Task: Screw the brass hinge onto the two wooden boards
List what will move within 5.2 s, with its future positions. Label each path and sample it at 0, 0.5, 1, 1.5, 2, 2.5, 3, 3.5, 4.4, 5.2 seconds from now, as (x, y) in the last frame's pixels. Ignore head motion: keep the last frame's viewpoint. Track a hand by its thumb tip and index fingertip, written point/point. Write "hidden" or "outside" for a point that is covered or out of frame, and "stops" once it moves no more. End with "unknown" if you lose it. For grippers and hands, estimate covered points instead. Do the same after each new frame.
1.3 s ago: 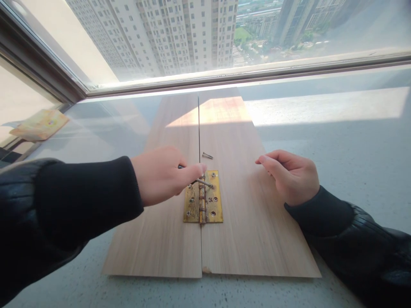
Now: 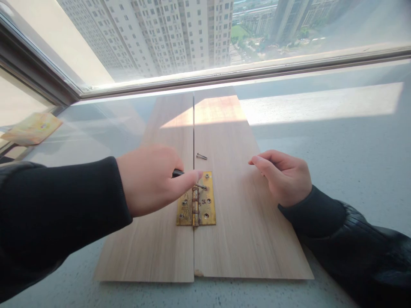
black-handled screwdriver: (179, 175) (185, 183) (191, 178) (200, 183) (201, 185) (203, 186) (210, 182) (200, 187) (201, 185) hidden
silver screw: (205, 188) (207, 189) (198, 191) (188, 192) (194, 186) (198, 188) (204, 187) (196, 189) (196, 188) hidden
left hand: (203, 170)/(165, 192) (203, 179)/(167, 192) (207, 182)/(173, 185) (158, 172)/(150, 181) (142, 185)/(146, 184) (144, 189)/(149, 186) stops
right hand: (254, 157)/(251, 167) (254, 158)/(251, 167) (236, 172)/(236, 165) (217, 174)/(219, 190) (208, 181)/(218, 192) (205, 182)/(220, 201) (205, 179)/(219, 190) (203, 179)/(210, 195) (202, 182)/(206, 193) unknown

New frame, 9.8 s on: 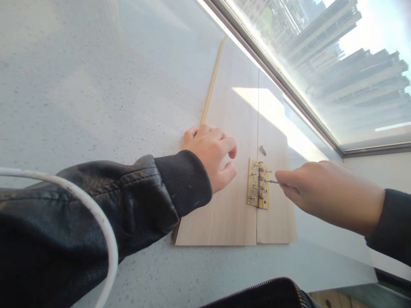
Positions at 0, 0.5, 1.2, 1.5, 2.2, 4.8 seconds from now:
black-handled screwdriver: (281, 183) (283, 182) (309, 180) (302, 176) (291, 183) (333, 201)
left hand: (230, 163)/(230, 161) (230, 163)/(231, 161) (228, 162)/(229, 162) (228, 163)/(230, 161) (227, 165)/(227, 161) (232, 188)/(229, 155)
right hand: (286, 183)/(292, 193) (285, 184)/(288, 186) (299, 181)/(292, 174) (291, 173)/(291, 171) (266, 179)/(274, 177) (329, 186)/(327, 196)

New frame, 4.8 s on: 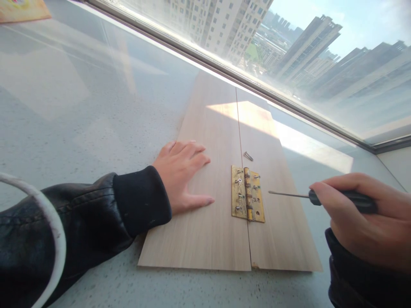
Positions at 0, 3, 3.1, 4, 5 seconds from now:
black-handled screwdriver: (324, 198) hidden hidden (278, 149) (289, 205)
left hand: (212, 198)/(207, 164) (211, 195)/(208, 165) (211, 195)/(208, 165) (217, 164)/(205, 156) (222, 159)/(210, 161)

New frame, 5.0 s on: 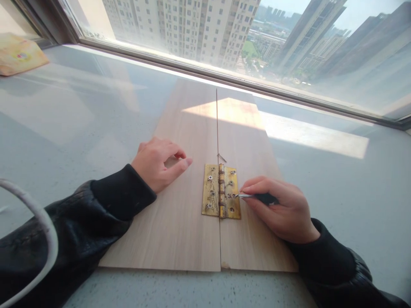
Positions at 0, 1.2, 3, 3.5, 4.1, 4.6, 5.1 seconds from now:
black-handled screwdriver: (260, 198) (254, 197) (279, 180) (268, 182) (265, 186) (259, 191) (265, 192)
right hand: (245, 196)/(246, 197) (238, 198)/(244, 200) (279, 190)/(279, 162) (265, 187)/(266, 167) (276, 196)/(258, 167) (250, 198)/(257, 185) (272, 200)/(269, 186)

